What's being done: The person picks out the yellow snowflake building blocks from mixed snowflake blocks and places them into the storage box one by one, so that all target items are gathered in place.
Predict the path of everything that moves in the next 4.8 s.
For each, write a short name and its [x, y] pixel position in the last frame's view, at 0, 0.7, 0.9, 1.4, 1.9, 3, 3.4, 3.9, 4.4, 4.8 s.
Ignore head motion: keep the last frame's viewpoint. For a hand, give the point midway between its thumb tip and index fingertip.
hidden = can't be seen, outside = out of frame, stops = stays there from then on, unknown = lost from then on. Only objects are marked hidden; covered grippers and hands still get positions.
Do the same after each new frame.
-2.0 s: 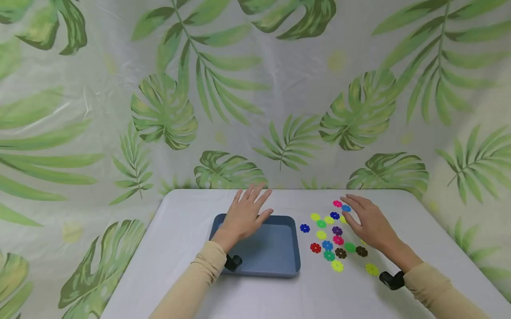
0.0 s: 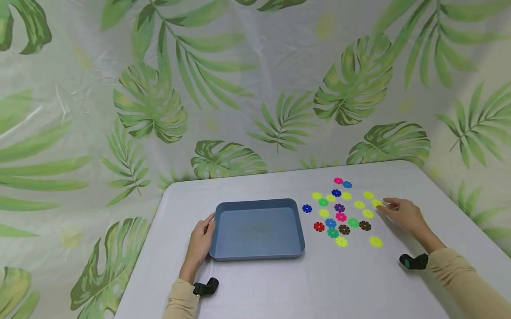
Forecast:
yellow snowflake block: [377, 204] [377, 204] [378, 204] [377, 204] [377, 203] [318, 187] [300, 187] [280, 192] [263, 197] [250, 201]
right hand: [382, 202] [379, 204] [378, 204] [377, 203] [376, 202] [319, 188] [301, 188] [281, 192] [263, 197] [252, 201]

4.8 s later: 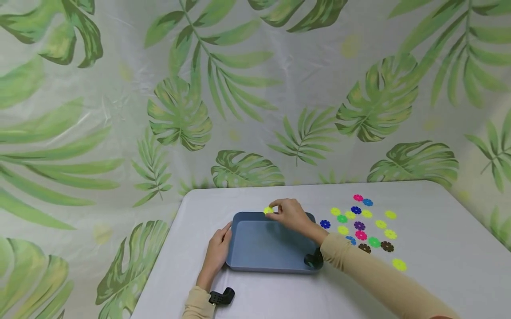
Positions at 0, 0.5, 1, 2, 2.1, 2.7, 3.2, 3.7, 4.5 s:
yellow snowflake block: [268, 211] [256, 216] [250, 220] [246, 228] stops
right hand: [270, 211] [258, 217] [251, 221] [247, 227] [246, 227] [244, 228] [245, 228] [249, 221] [297, 205]

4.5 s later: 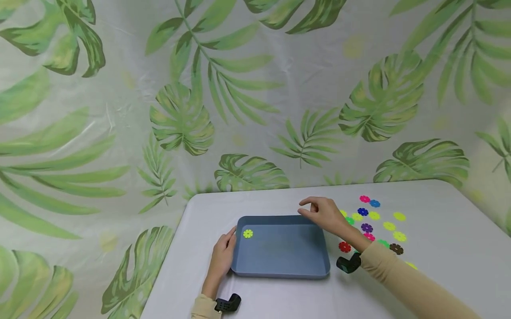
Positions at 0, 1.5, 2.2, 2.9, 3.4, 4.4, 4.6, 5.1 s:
right hand: [301, 208] [358, 214] [381, 217] [396, 218] [401, 217] stops

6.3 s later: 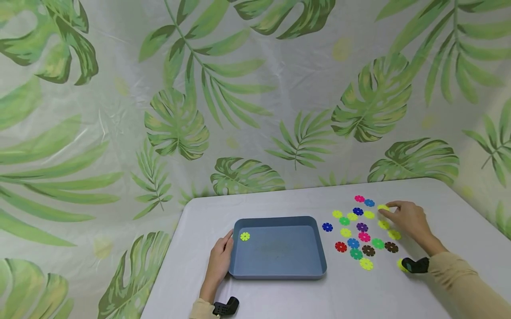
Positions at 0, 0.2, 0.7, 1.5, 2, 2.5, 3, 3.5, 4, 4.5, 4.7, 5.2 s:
yellow snowflake block: [383, 207] [374, 204] [351, 196] [315, 198] [297, 202] [283, 206] [271, 212] [264, 217] [260, 222] [256, 226] [255, 228] [256, 232]
right hand: [385, 209] [376, 204] [353, 197] [317, 199] [299, 202] [284, 206] [273, 212] [266, 217] unknown

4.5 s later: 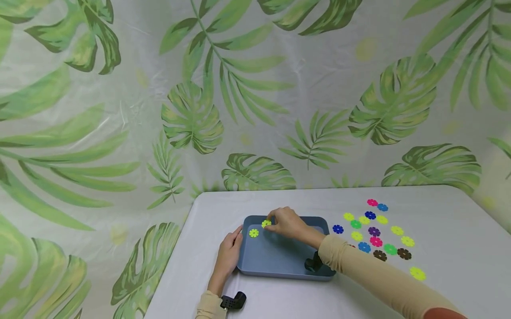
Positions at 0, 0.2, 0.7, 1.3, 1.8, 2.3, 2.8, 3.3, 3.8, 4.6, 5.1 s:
right hand: [269, 224] [268, 226] [268, 229] [269, 230] [270, 231] [270, 232] [270, 231] [270, 232] [270, 232] [273, 221] [286, 216]

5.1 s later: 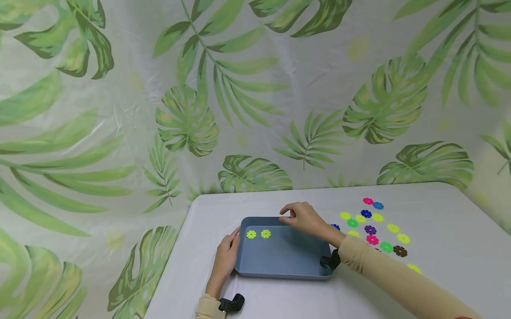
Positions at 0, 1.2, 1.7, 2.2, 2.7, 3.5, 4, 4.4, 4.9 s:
right hand: [283, 216] [325, 209] [338, 209] [358, 213] [371, 214] [379, 216] stops

